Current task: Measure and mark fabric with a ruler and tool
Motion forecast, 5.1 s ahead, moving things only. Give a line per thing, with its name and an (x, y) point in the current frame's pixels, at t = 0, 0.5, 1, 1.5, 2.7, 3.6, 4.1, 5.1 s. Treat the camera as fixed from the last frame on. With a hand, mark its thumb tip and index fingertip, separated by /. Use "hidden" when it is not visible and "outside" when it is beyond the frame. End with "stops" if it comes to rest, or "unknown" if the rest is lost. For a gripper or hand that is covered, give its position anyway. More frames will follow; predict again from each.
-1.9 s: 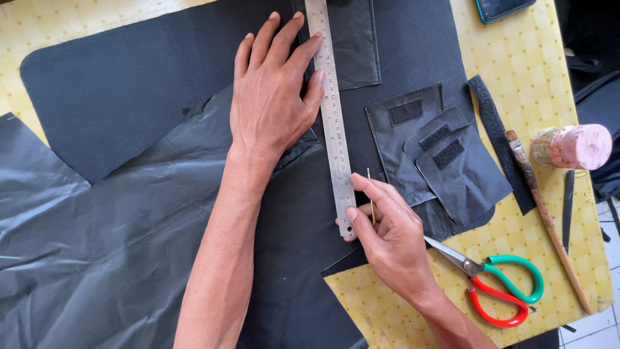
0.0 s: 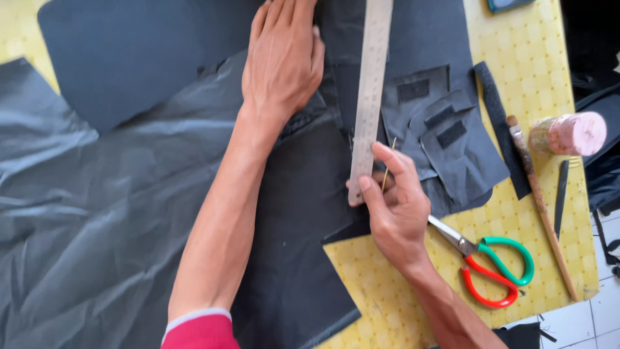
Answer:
steel ruler: (373, 73) (356, 191) (454, 255) (571, 331) (367, 284) (315, 330) (315, 328) outside
thin gold marking pen: (388, 165) (385, 186) (471, 285) outside outside outside outside outside
large dark gray fabric sheet: (150, 223) (150, 223) (172, 242) (144, 250) (200, 294) outside stops
right hand: (365, 177)/(375, 148) (366, 177)/(372, 187) unknown

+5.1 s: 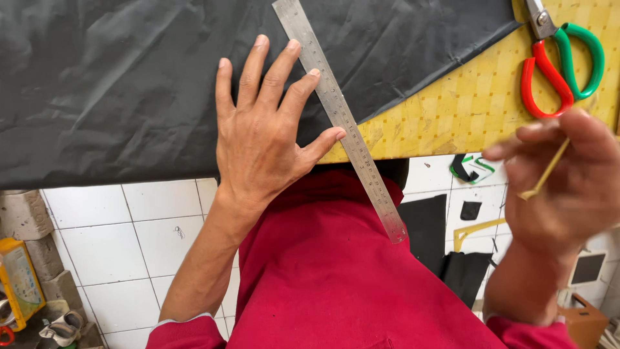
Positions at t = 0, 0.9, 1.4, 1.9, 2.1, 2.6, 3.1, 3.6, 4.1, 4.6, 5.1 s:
steel ruler: (339, 116) (334, 116) (333, 111) (337, 112) (342, 121) (382, 100) (598, 35) (303, 15) (277, 15) (280, 22) (281, 23)
thin gold marking pen: (549, 169) outside (334, 43) (383, 94) (404, 115) (450, 209) (619, 179) outside outside outside outside
large dark gray fabric sheet: (199, 78) (199, 78) (199, 78) (199, 78) (199, 78) (199, 78) (170, 53) (152, 46) stops
left hand: (346, 127)/(313, 77) (344, 130)/(310, 79) (343, 129)/(311, 78) (346, 130)/(314, 78) (346, 129)/(312, 79) (282, 79)/(252, 21) (151, 86)/(88, 2) (93, 87)/outside (263, 112)/(185, 42) (266, 113)/(193, 53) (268, 113)/(201, 54)
right hand: (503, 166)/(570, 112) outside/(297, 14) (336, 13)/(327, 29) unknown

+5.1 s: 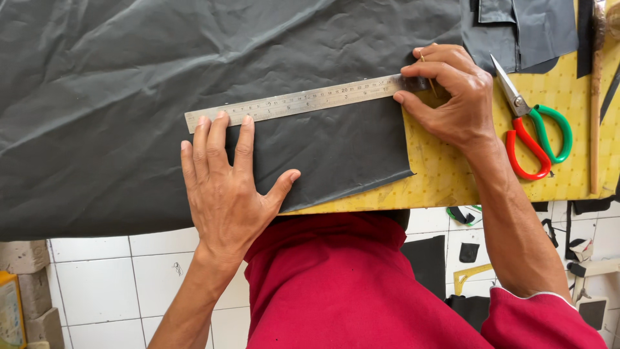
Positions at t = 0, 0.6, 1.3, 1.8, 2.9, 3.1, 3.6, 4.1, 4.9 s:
thin gold marking pen: (428, 78) (428, 75) (430, 79) (430, 80) (430, 77) (430, 75) (438, 76) (327, 58) (237, 91)
left hand: (298, 168)/(248, 122) (297, 166)/(246, 120) (297, 165)/(246, 121) (313, 164)/(260, 116) (311, 164)/(268, 112) (311, 164)/(269, 112) (317, 168)/(274, 111) (316, 168)/(270, 112) (313, 168)/(264, 110)
right hand: (394, 88)/(406, 73) (395, 86)/(405, 72) (397, 85)/(407, 71) (394, 85)/(405, 72) (397, 87)/(407, 73) (397, 88)/(409, 73) (412, 84)/(422, 55) (310, 61)/(292, 61) (233, 95)/(224, 96)

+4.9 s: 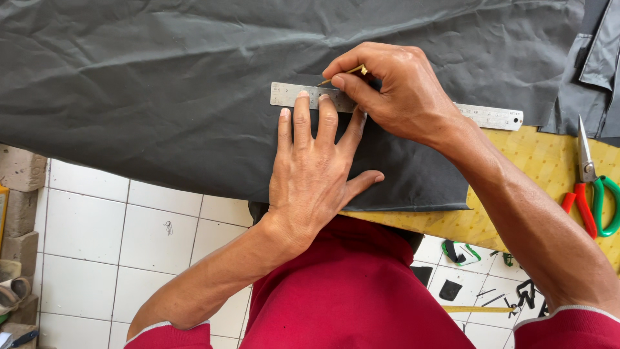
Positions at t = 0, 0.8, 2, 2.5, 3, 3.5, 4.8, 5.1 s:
steel ruler: (395, 107) (398, 110) (465, 156) (475, 178) stops
thin gold marking pen: (343, 75) (505, 101) (478, 236) (480, 262) (475, 259) (480, 258) hidden hidden
left hand: (380, 172)/(359, 101) (379, 175)/(365, 110) (462, 165)/(475, 107) (480, 175)/(501, 117) (482, 174)/(505, 112) (485, 178)/(504, 110) (486, 179)/(505, 109) (485, 179)/(499, 110)
right hand: (338, 77)/(327, 76) (485, 104)/(479, 103) (471, 249)/(460, 234) (470, 268)/(463, 257) (469, 267)/(461, 258) (472, 269)/(464, 258) (549, 126)/(518, 132) (540, 129)/(512, 131)

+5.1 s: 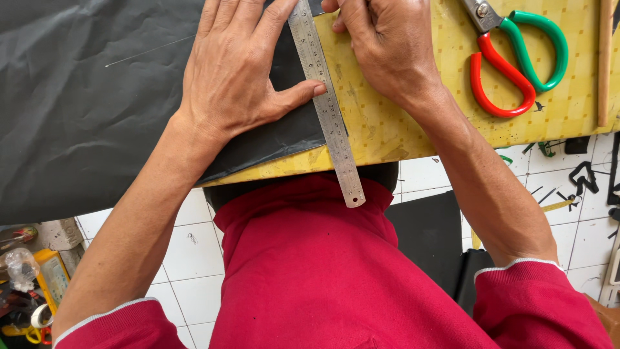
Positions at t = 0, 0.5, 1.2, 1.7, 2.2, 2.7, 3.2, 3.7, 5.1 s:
steel ruler: (322, 87) (320, 86) (313, 84) (312, 137) (312, 140) (312, 135) (326, 122) (308, 116) (150, 178)
thin gold marking pen: hidden outside (371, 86) (363, 200) (359, 204) (376, 189) (430, 98) (405, 86) (212, 240)
left hand: (329, 85)/outside (326, 86)/outside (323, 88)/outside (329, 160)/(292, 79) (316, 146)/(287, 79) (309, 154)/(278, 94) (297, 196)/(256, 147) (272, 191)/(226, 144) unknown
right hand: outside/(328, 12) outside (378, 84)/(360, 82) (345, 223)/(353, 203) (343, 227)/(352, 204) (366, 222)/(370, 198) (421, 120)/(412, 96) (400, 113)/(388, 87) (191, 261)/(198, 225)

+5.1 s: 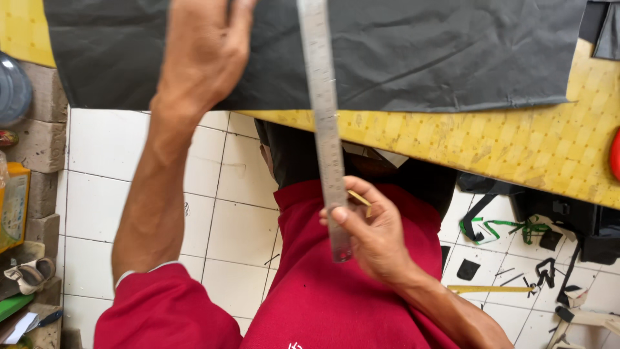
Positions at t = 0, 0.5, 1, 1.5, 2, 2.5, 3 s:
steel ruler: (325, 121) (217, 101) (225, 96) (238, 100) (230, 96) (229, 93) (230, 100)
thin gold marking pen: (359, 199) (258, 183) (260, 184) (262, 188) stops
right hand: (335, 212)/(341, 181) (234, 197)/(242, 172) (238, 192)/(241, 172) (240, 198)/(244, 178) stops

